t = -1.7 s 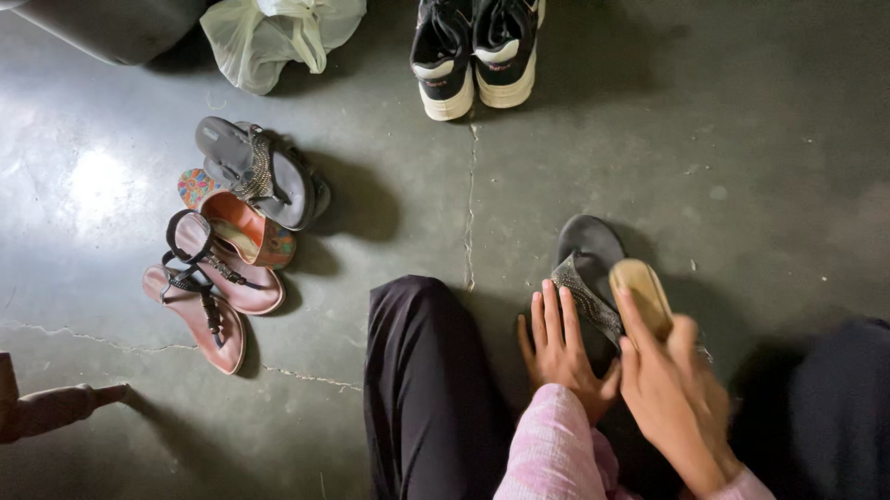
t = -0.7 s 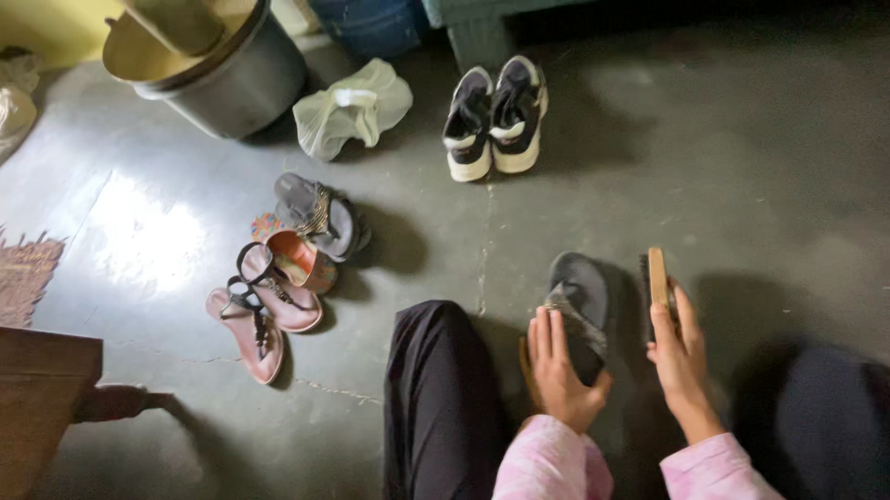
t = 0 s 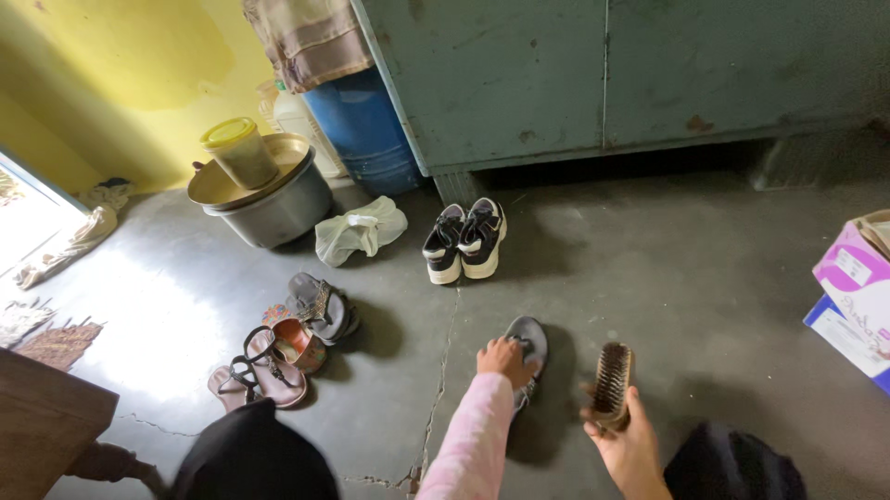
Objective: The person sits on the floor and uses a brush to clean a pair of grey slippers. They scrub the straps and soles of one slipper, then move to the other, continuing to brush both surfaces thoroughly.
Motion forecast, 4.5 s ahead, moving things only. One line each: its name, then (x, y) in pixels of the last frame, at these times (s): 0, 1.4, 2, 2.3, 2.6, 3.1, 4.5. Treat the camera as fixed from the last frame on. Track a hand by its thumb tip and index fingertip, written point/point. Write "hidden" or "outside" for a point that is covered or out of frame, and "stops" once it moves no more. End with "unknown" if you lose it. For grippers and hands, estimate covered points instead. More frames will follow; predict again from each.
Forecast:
wooden shoe brush: (612, 386) (492, 377) (524, 379) (519, 367) (506, 354) (513, 346) (529, 368)
grey slipper with glittery strap: (523, 364) (541, 395) (539, 384) (536, 377) (541, 375) (549, 371) (541, 359)
left hand: (540, 365)/(521, 349) (492, 354)/(492, 382) (535, 384)/(511, 369) (527, 366)/(515, 367) (517, 356)/(502, 359) (528, 345)/(502, 345) (548, 368)/(520, 369)
right hand: (632, 392)/(606, 382) (557, 388)/(562, 362) (539, 405)/(545, 393) (572, 380)/(548, 383) (574, 374)/(548, 374) (568, 380)/(548, 371) (571, 362)/(545, 364)

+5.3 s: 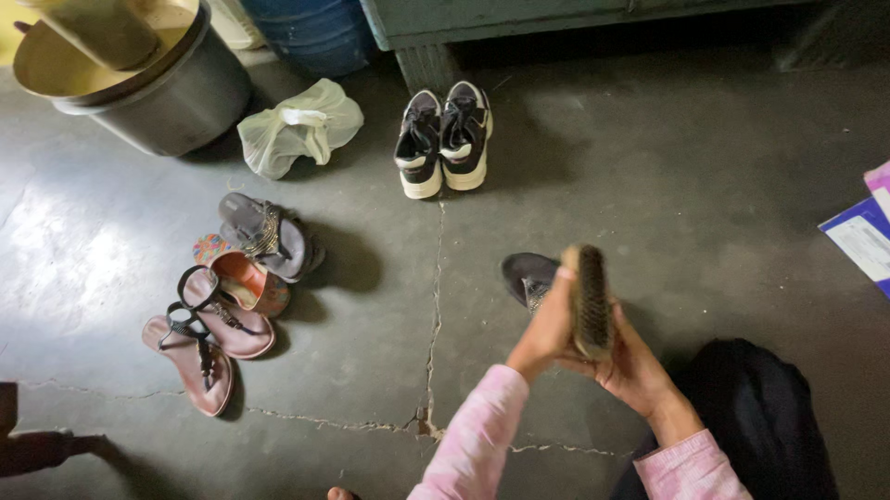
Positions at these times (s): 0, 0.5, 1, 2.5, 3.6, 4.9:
wooden shoe brush: (588, 303) (651, 326) (600, 319) hidden hidden (650, 302)
grey slipper with glittery strap: (553, 294) (569, 314) (560, 296) (499, 309) hidden (559, 296)
grey slipper with glittery strap: (264, 235) (264, 235) (264, 235) (264, 235) (287, 207) (429, 279)
left hand: (563, 273)/(598, 292) (578, 346)/(566, 298) (555, 325)/(549, 262) (269, 257)/(277, 245) (216, 232)/(220, 227) (392, 215)/(399, 201)
right hand: (620, 308)/(573, 315) (675, 325)/(641, 318) (595, 340)/(593, 305) (403, 282)/(392, 222) (302, 259)/(287, 204) (555, 291)/(545, 217)

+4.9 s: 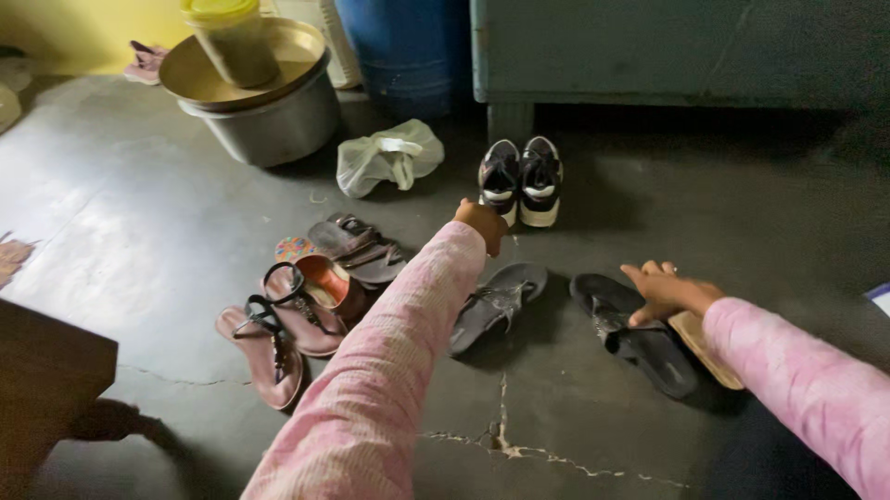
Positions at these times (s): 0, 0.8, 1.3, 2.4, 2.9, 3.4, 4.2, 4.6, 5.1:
wooden shoe brush: (706, 350) (706, 350) (706, 350) (706, 350) (692, 355) (572, 357) (558, 364) (692, 324) (618, 252)
grey slipper with glittery strap: (633, 335) (617, 248) (587, 212) (595, 199) stops
grey slipper with glittery strap: (496, 307) (496, 307) (496, 307) (496, 307) (496, 307) (496, 307) (558, 339) (563, 343) (564, 352)
left hand: (493, 244)/(497, 233) (547, 260)/(551, 250) (509, 266)/(521, 240) (489, 322)/(500, 303) (500, 328)/(509, 313) (430, 307)/(436, 289) (523, 313)/(529, 302) (564, 288)/(572, 270) (565, 301)/(568, 268)
right hand: (632, 329)/(622, 265) (610, 254)/(647, 228) (569, 258)/(581, 223) (596, 311)/(604, 274) (680, 371)/(708, 343) (555, 370)/(573, 356) (575, 376)/(544, 352) (735, 334)/(694, 305) (643, 271)/(623, 242)

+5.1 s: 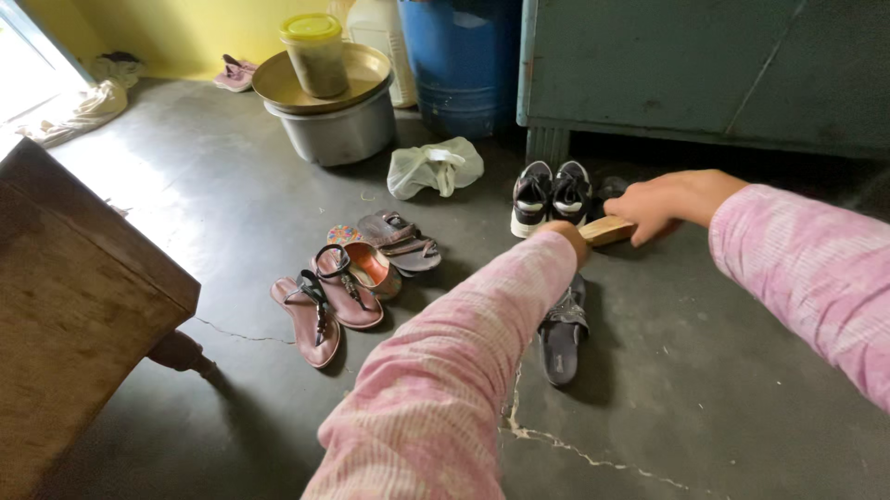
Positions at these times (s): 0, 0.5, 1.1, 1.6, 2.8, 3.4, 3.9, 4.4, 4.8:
wooden shoe brush: (615, 228) (627, 240) (626, 251) (622, 251) (611, 258) (608, 260) (614, 256) (611, 247) (601, 260)
grey slipper with glittery strap: (563, 325) (562, 329) (585, 325) (594, 316) (596, 325) (584, 323) stops
left hand: (563, 267)/(568, 241) (573, 280)/(580, 252) (577, 299)/(589, 278) (603, 315)/(600, 277) (602, 320)/(601, 287) (598, 322)/(600, 291) (594, 315)/(602, 288) stops
right hand: (635, 243)/(620, 218) (627, 261)/(623, 240) (628, 246)/(620, 252) (618, 282)/(604, 261) (605, 284)/(587, 264) (619, 270)/(594, 257) (614, 263)/(595, 252) (611, 261)/(592, 247) (603, 270)/(582, 255)

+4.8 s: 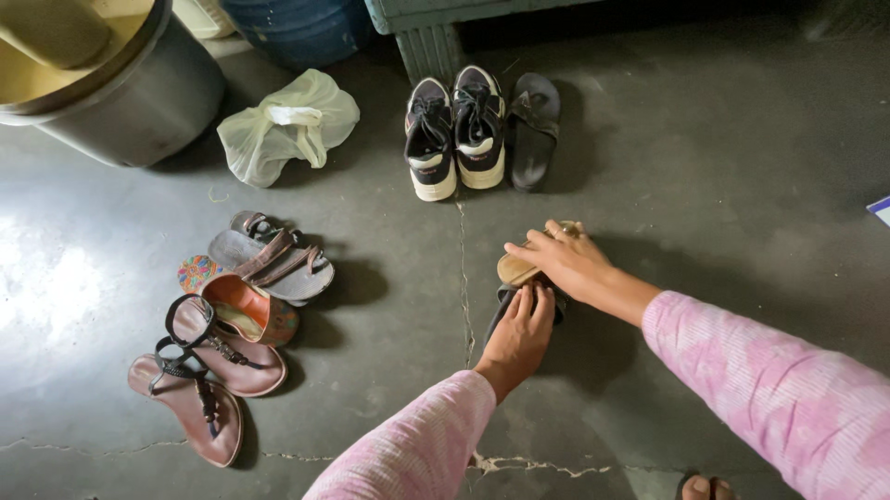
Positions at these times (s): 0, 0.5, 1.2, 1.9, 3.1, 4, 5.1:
wooden shoe brush: (535, 257) (573, 216) (572, 230) (558, 260) (577, 254) (610, 244) (571, 259)
left hand: (541, 325)/(544, 285) (522, 284)/(484, 238) (526, 287)/(481, 251) (531, 283)/(486, 247) (527, 285)/(538, 265) (560, 284)/(527, 266) (541, 281)/(526, 273)
right hand: (542, 255)/(511, 239) (568, 234)/(568, 177) (600, 251)/(546, 231) (587, 265)/(540, 255) (572, 266)/(587, 221) (608, 256)/(615, 210) (594, 273)/(557, 243)

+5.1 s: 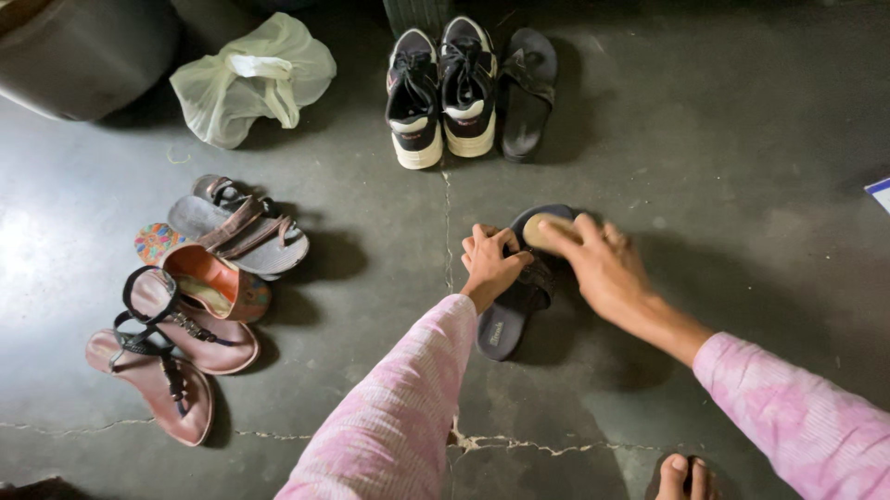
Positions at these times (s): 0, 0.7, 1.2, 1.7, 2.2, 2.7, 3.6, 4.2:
wooden shoe brush: (563, 237) (576, 253) (583, 231) (582, 227) (556, 206) (540, 228) (533, 224) (536, 234)
left hand: (531, 260)/(517, 252) (509, 277)/(512, 245) (503, 285)/(510, 243) (511, 269)/(520, 250) (510, 286)/(506, 286) (509, 285)/(502, 288) (508, 286)/(499, 289) (509, 280)/(508, 279)
right hand: (588, 253)/(550, 221) (600, 269)/(556, 242) (611, 250)/(553, 231) (598, 247)/(570, 212) (577, 223)/(533, 218) (554, 235)/(518, 234) (549, 236)/(514, 226) (553, 252)/(527, 213)

